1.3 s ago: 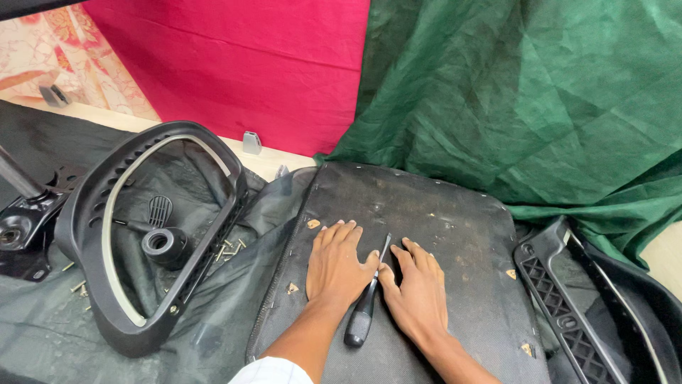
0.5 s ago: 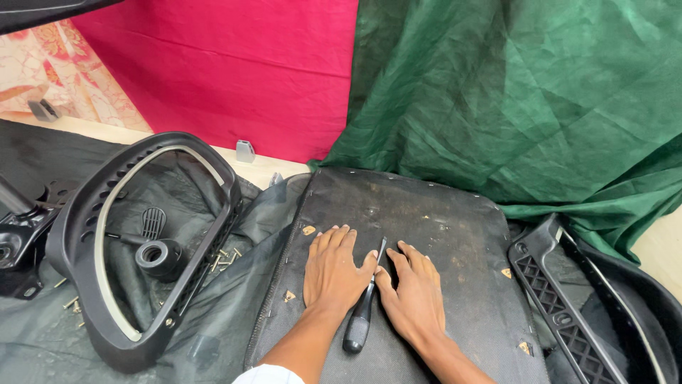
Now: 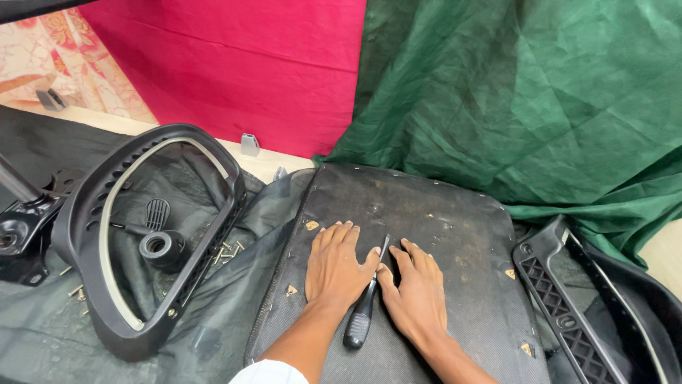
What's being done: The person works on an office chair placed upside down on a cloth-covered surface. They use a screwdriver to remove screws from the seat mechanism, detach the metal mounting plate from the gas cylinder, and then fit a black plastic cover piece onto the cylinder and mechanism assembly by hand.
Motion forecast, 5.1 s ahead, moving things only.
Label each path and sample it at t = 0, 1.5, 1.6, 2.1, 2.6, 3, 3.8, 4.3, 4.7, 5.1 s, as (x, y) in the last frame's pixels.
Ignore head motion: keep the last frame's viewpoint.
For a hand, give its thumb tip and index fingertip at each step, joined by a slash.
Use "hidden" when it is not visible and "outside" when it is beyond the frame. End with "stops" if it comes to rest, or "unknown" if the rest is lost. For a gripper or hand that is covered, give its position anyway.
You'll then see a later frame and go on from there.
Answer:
black-handled screwdriver: (369, 295) (406, 275) (408, 276) (385, 280) (376, 263) (373, 249) (384, 253) (387, 240) (387, 244) (396, 251)
black chair seat: (400, 277) (400, 277) (400, 277) (377, 298) (361, 277) stops
short metal screw: hidden hidden hidden (346, 281) (346, 281) (346, 275) (348, 263) (356, 255) (346, 261) (349, 272)
left hand: (375, 250)/(353, 227) (355, 249)/(353, 233) (355, 252)/(353, 232) (301, 251)/(272, 222) (348, 266)/(322, 233) (350, 270)/(345, 249) (344, 269)/(348, 256) (333, 258)/(327, 236) (348, 272)/(341, 247) (346, 274)/(346, 274)
right hand: (382, 269)/(396, 248) (397, 295)/(413, 273) (392, 294)/(419, 268) (374, 300)/(390, 285) (363, 274)/(385, 261) (368, 264)/(382, 252) (376, 266)/(396, 251) (368, 259)/(373, 250) (360, 268)/(362, 261) (379, 279)/(389, 253)

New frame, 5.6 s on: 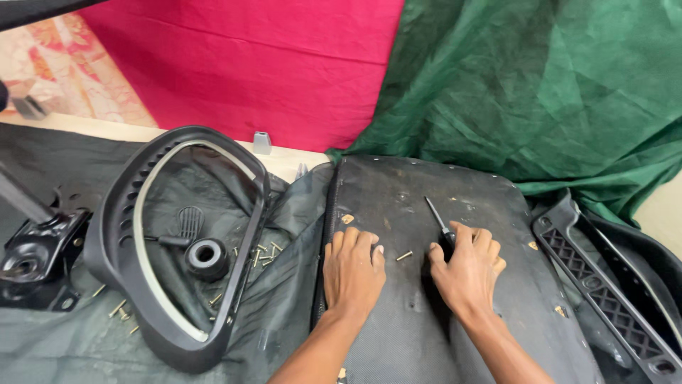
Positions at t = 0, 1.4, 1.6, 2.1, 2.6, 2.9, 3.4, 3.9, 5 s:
wheeled chair base with gas cylinder and mounting plate: (16, 195) (1, 131) (14, 132) outside outside outside outside outside outside
black loop armrest with silver trim: (179, 245) (179, 245) (179, 245) (179, 245) (179, 245) (179, 245) (179, 245) (179, 245) (241, 162)
left hand: (381, 249)/(375, 240) (24, 198)/outside (69, 196)/(52, 185) (6, 169)/outside outside (21, 126)/outside (29, 162)/outside (64, 157)/outside (228, 159)/(227, 145)
right hand: (433, 249)/(454, 223) (24, 188)/(44, 155) outside/(27, 157) outside outside outside outside outside outside

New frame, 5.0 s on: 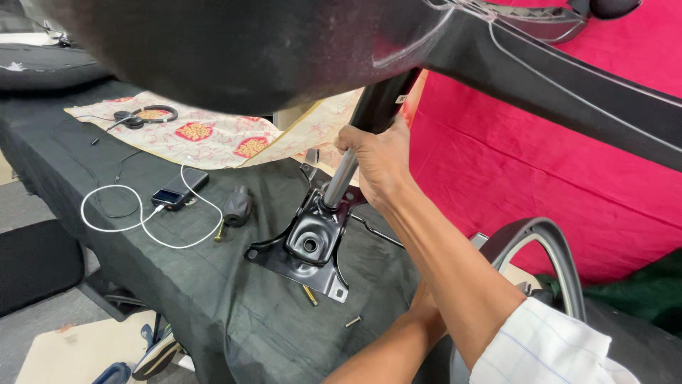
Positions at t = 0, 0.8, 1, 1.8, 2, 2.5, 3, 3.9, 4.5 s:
wheeled chair base with gas cylinder and mounting plate: (377, 109) (397, 64) (416, 72) (534, 165) (576, 187) outside outside outside outside
black loop armrest with silver trim: (517, 293) (437, 322) (434, 320) (409, 359) stops
left hand: (505, 285)/(490, 268) (430, 310)/(403, 282) (432, 268)/(393, 249) (518, 298)/(525, 326) (564, 335)/(566, 363) outside outside outside outside
right hand: (340, 141)/(362, 113) (350, 101)/(376, 75) (367, 111)/(395, 87) (486, 189)/(516, 178) (525, 217)/(560, 208) outside outside outside outside

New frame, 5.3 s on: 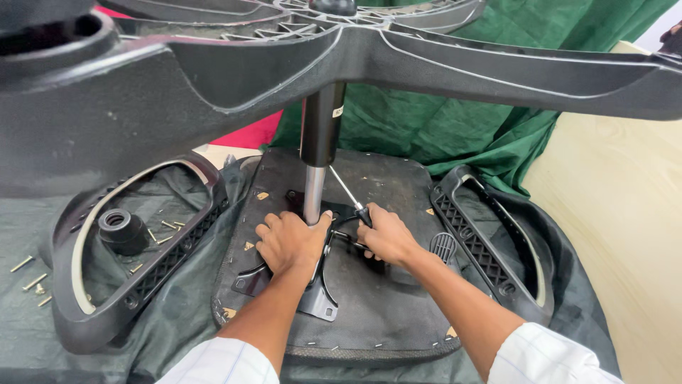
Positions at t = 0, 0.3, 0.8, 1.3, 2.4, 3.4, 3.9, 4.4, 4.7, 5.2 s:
black-handled screwdriver: (361, 211) (366, 218) (335, 191) (333, 198) (416, 190) (418, 194) (424, 206) (425, 210) (422, 212) (410, 210)
black chair seat: (343, 254) (343, 254) (343, 254) (343, 254) (352, 254) (360, 253) (351, 253) (348, 259) (348, 260) (336, 265)
wheeled chair base with gas cylinder and mounting plate: (321, 133) (330, 137) (328, 132) (323, 137) (332, 147) stops
left hand: (330, 214)/(290, 225) (342, 223)/(299, 228) (340, 240)/(290, 221) (343, 236)/(290, 220) (287, 224)/(254, 225) (295, 228)/(236, 238) (298, 225)/(233, 241) (297, 228)/(228, 253) (298, 230)/(223, 256) (277, 229)/(223, 246)
right hand: (361, 226)/(365, 228) (363, 233)/(367, 232) (339, 213)/(334, 210) (331, 217)/(341, 215) (410, 199)/(425, 202) (414, 204)/(422, 211) (424, 217)/(427, 226) (428, 232)/(429, 231) (427, 235)/(427, 235) (408, 221)/(420, 223)

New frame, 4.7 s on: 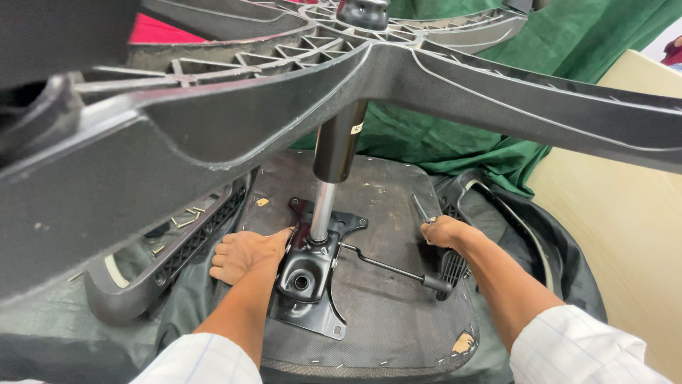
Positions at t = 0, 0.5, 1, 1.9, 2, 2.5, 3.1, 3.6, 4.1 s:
black-handled screwdriver: (426, 218) (413, 219) (421, 228) (374, 226) (371, 226) (380, 214) (402, 209) (393, 225) (319, 244)
black chair seat: (348, 260) (336, 265) (339, 269) (334, 264) stops
wheeled chair base with gas cylinder and mounting plate: (337, 151) (337, 151) (337, 151) (320, 159) (324, 156) (338, 141) (352, 136) stops
left hand: (300, 227)/(224, 247) (279, 224)/(225, 237) (276, 246)/(212, 261) (327, 240)/(305, 237) (330, 234)/(309, 229) (340, 217)/(316, 221) (362, 219)/(334, 218) (354, 233)/(317, 203) (324, 258)/(300, 217)
right hand: (429, 242)/(429, 242) (411, 226)/(424, 229) (420, 237)/(428, 246) (368, 234)/(375, 243) (367, 236)/(375, 247) (376, 227)/(379, 239) (387, 215)/(387, 224) (381, 217)/(384, 224) (350, 223)/(343, 233)

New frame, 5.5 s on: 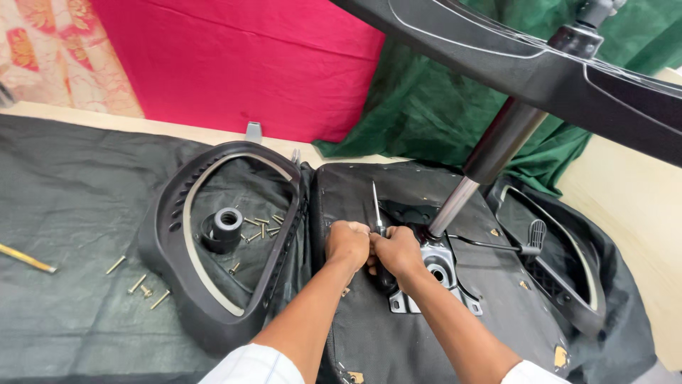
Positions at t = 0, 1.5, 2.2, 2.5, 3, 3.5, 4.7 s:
black-handled screwdriver: (379, 226) (243, 234) stops
long brass bolt: (26, 258) (26, 258) (9, 264) (2, 267) (70, 197) (220, 176) (454, 258)
left hand: (363, 231)/(368, 232) (284, 203)/(274, 181) (36, 253)/outside (20, 269)/(7, 282) (62, 208)/(70, 215) (229, 176)/(230, 177) (436, 271)/(410, 273)
right hand: (371, 236)/(374, 250) (285, 191)/(296, 188) (52, 239)/(54, 216) (52, 278)/(54, 261) (71, 219)/(77, 210) (244, 168)/(242, 173) (452, 273)/(448, 280)

